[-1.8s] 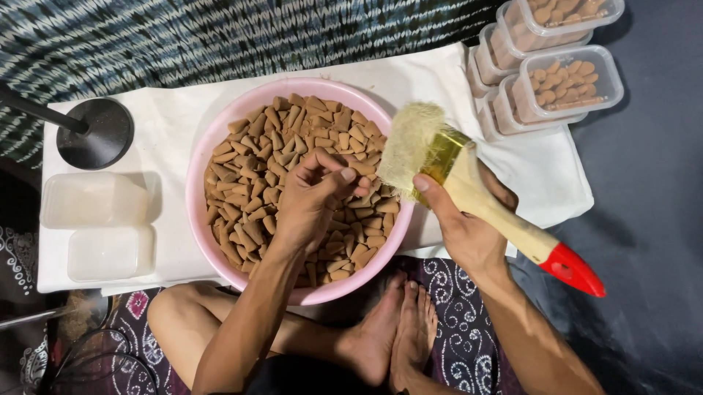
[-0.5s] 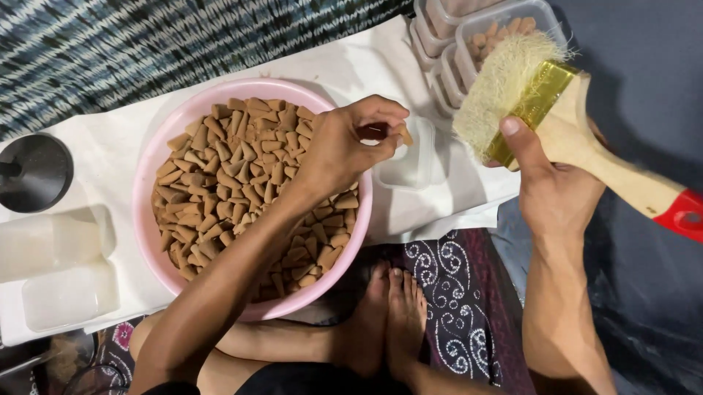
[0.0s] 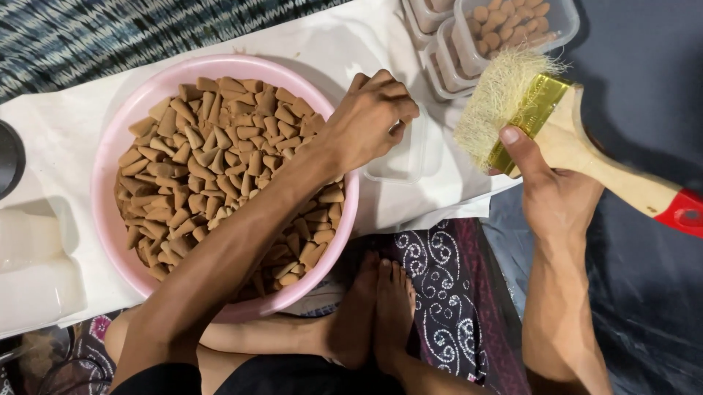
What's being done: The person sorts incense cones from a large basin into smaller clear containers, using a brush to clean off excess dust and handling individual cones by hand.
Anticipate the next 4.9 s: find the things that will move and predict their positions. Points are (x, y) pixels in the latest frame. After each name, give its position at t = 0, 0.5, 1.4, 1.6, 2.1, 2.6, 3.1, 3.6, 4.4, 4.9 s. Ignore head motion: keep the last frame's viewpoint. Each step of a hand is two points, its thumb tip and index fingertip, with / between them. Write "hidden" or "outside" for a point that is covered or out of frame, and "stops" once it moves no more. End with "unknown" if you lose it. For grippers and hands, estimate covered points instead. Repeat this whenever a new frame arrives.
wide wooden brush with red-tipped handle: (565, 139) (540, 142) (534, 143) (532, 142) (533, 143) (531, 142) (523, 141) (501, 134) (510, 133) (513, 132)
left hand: (388, 127)/(405, 123) (394, 122)/(392, 131) (411, 108)/(412, 115) (409, 109)/(411, 115) (407, 109)/(411, 113) (405, 112)/(408, 115) (404, 130)/(400, 127) (401, 127)/(395, 127) (405, 132)/(396, 128) (396, 130)/(394, 123)
right hand: (513, 137)/(533, 116) (487, 141)/(499, 124) (465, 143)/(483, 125) (464, 145)/(484, 126) (466, 144)/(482, 128) (464, 145)/(488, 120) (472, 144)/(484, 125) (469, 144)/(487, 104) (485, 137)/(499, 98) (488, 137)/(501, 97)

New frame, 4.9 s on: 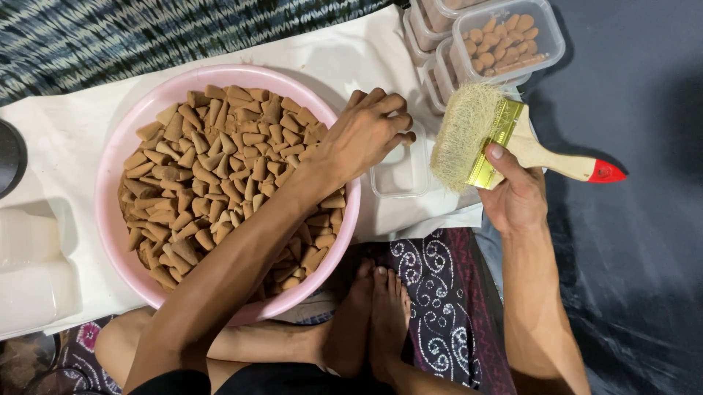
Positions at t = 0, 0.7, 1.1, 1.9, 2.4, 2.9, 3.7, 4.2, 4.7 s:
wide wooden brush with red-tipped handle: (514, 147) (426, 160) (362, 158) (404, 189) (329, 204) (317, 205) (334, 204) (326, 236) (296, 240)
brown incense cone: hidden hidden hidden hidden hidden hidden hidden (217, 213) (203, 228)
left hand: (402, 141)/(401, 134) (248, 185)/(256, 166) (235, 185)/(240, 173) (244, 182)/(247, 162) (242, 188)/(246, 169) (249, 185)/(258, 177) (267, 189)/(263, 173) (215, 230)/(206, 198) (207, 240)/(199, 210)
right hand: (490, 151)/(504, 114) (371, 190)/(377, 146) (319, 194)/(330, 147) (367, 194)/(399, 156) (288, 193)/(315, 168) (278, 195)/(296, 180) (293, 193)/(319, 169) (276, 248)/(289, 207) (250, 272)/(259, 228)

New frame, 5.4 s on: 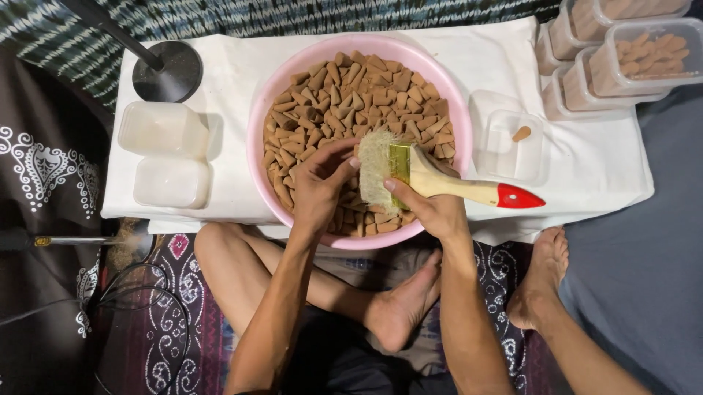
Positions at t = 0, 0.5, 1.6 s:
wide wooden brush with red-tipped handle: (428, 178) (446, 168) (437, 180)
left hand: (358, 163)/(357, 141) (369, 165)/(375, 143) (364, 172)/(367, 153)
right hand: (384, 187)/(394, 159) (398, 173)/(409, 156) (399, 182)/(417, 147)

